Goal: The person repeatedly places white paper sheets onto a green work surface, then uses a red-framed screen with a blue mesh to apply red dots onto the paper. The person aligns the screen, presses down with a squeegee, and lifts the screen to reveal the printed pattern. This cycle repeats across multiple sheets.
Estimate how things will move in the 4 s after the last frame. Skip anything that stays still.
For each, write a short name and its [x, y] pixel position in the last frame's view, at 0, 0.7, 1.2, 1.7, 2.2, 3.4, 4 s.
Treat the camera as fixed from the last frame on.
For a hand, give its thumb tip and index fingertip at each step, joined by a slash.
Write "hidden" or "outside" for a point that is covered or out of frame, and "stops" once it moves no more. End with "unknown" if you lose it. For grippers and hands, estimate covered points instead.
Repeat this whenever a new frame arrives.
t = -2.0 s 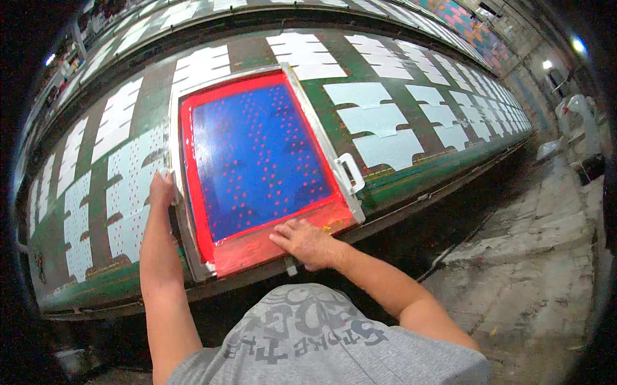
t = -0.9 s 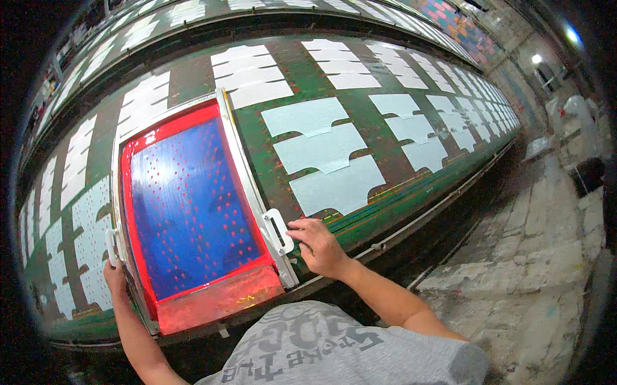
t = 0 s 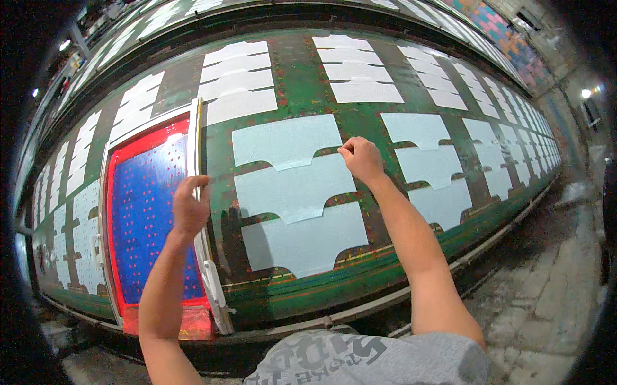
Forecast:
light blue cut sheet: [295, 185] [295, 185] [295, 185] [295, 185] [295, 185] [294, 198] [291, 200]
left hand: [208, 188]/[205, 180] [244, 150]/[240, 135] [235, 134]/[229, 134] [233, 131]/[227, 130] [240, 156]/[228, 137] [245, 176]/[241, 178] [317, 204]/[295, 167]
right hand: [341, 150]/[345, 150] [329, 126]/[333, 125] [331, 114]/[330, 110] [327, 112]/[332, 107] [331, 159]/[330, 152] [341, 155]/[338, 150] [337, 155]/[338, 148]

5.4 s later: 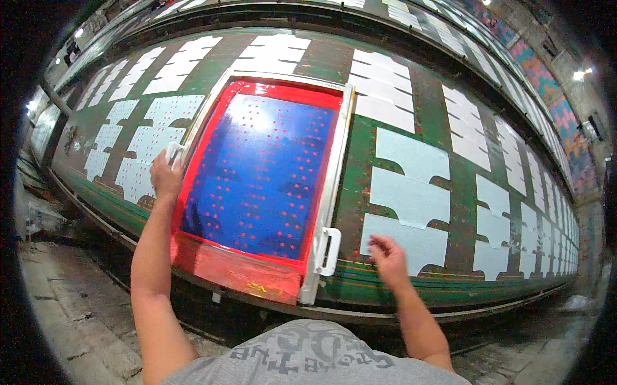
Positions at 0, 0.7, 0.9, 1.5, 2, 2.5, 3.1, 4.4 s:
red-framed printing screen with blue mesh: [262, 183] [263, 177] [267, 173] [361, 188] [396, 204] [400, 204] [383, 205] [396, 212]
red ink-stained squeegee: [236, 271] [236, 271] [236, 271] [236, 271] [236, 271] [236, 271] [236, 271] [399, 290]
left hand: [178, 159]/[165, 149] [171, 165]/[169, 168] [169, 159]/[171, 166] [246, 159]/[250, 169] [294, 182]/[296, 194] [300, 185]/[300, 196] [305, 190]/[298, 199] [321, 174]/[316, 168]
right hand: [372, 247]/[372, 237] [326, 253]/[348, 231] [329, 251]/[355, 226] [431, 253]/[448, 237] [457, 267]/[466, 253] [463, 269]/[470, 253] [430, 295]/[443, 275] [406, 295]/[401, 282]

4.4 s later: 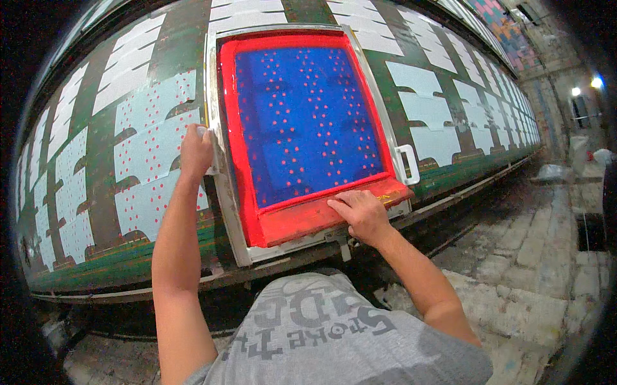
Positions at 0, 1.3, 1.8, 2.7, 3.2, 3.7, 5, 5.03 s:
red-framed printing screen with blue mesh: [307, 130] [296, 131] [302, 137] [299, 131] [304, 128] [301, 131] [282, 121] [282, 121]
red ink-stained squeegee: [333, 212] [290, 43] [313, 117] [340, 221] [351, 211] stops
left hand: [207, 131]/[201, 128] [200, 143]/[195, 141] [202, 133]/[193, 130] [197, 152]/[186, 151] [186, 154]/[181, 164] [189, 158]/[183, 169] [401, 108]/[400, 88] [400, 107]/[398, 88]
right hand: [347, 213]/[333, 201] [302, 41]/[288, 41] [324, 118]/[312, 112] [347, 230]/[330, 213] [400, 182]/[406, 160] [394, 176]/[397, 156] [433, 87]/[432, 86] [432, 85]/[430, 84]

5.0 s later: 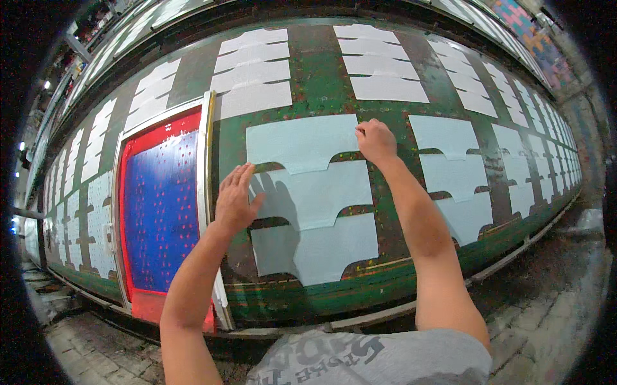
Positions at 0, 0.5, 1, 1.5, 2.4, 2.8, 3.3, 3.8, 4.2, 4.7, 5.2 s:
red-framed printing screen with blue mesh: [162, 214] [162, 214] [162, 214] [162, 214] [162, 214] [162, 214] [162, 214] [162, 214] [162, 214] [177, 220] [181, 215]
left hand: [256, 191]/[249, 165] [263, 147]/[260, 132] [253, 130]/[249, 131] [253, 124]/[247, 125] [258, 180]/[254, 160] [257, 177]/[254, 173] [257, 170]/[250, 167] [373, 202]/[352, 162] [362, 229]/[348, 187] [121, 245]/[109, 241] [117, 235]/[118, 235]
right hand: [357, 132]/[360, 129] [349, 123]/[354, 122] [352, 116]/[354, 112] [351, 112]/[353, 105] [357, 165]/[359, 160] [363, 161]/[361, 156] [359, 157]/[360, 149] [366, 146]/[367, 138] [386, 131]/[382, 128] [301, 235]/[299, 227] [234, 276]/[248, 254]

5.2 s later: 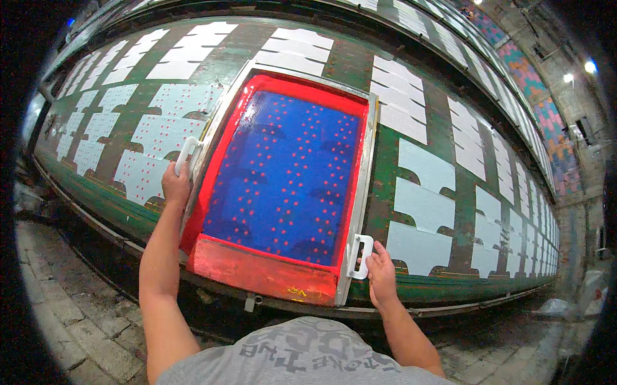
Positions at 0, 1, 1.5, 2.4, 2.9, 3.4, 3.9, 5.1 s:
red-framed printing screen with blue mesh: [284, 181] [340, 174] [401, 200] [410, 210] [416, 213] [413, 206] stops
left hand: [185, 162]/[180, 163] [211, 139]/[217, 152] [311, 182]/[311, 191] [334, 199]/[329, 207] [344, 212]/[336, 210] [206, 151]/[199, 127] [192, 118]/[192, 102] [204, 118]/[207, 103]
right hand: [367, 257]/[374, 242] [420, 250]/[429, 233] [462, 264]/[466, 252] [465, 267]/[468, 257] [475, 255]/[484, 244] [316, 182]/[319, 180] [225, 108]/[230, 110] [234, 91]/[241, 87]

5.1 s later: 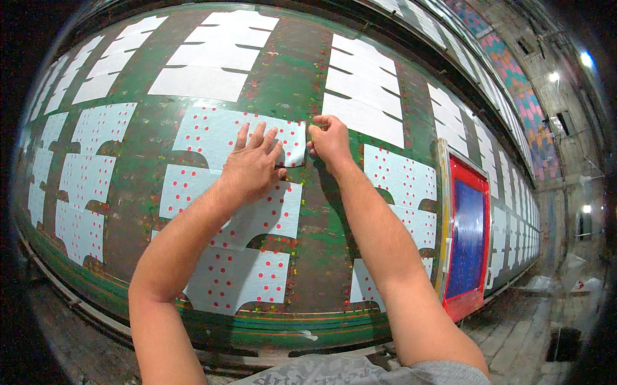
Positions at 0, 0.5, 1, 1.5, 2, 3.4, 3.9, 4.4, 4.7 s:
red-framed printing screen with blue mesh: [467, 234] [467, 234] [467, 234] [467, 234] [467, 234] [463, 251] [467, 248] [469, 245] [470, 242]
red ink-stained squeegee: [465, 305] [465, 305] [465, 305] [465, 305] [465, 305] [467, 305] [471, 291] [472, 216] [470, 182]
left hand: [280, 170]/[278, 145] [292, 174]/[292, 146] [276, 171]/[283, 144] [303, 182]/[306, 153] [414, 249]/[430, 231] [433, 256]/[426, 245] [435, 258]/[426, 247] [431, 262]/[423, 253] [432, 264]/[425, 255]
right hand: [311, 128]/[315, 120] [331, 189]/[330, 171] [307, 176]/[301, 162] [376, 271]/[371, 260] [467, 310]/[467, 308] [467, 306]/[464, 300] [467, 292]/[466, 286] [470, 216]/[467, 212] [469, 183]/[465, 176]

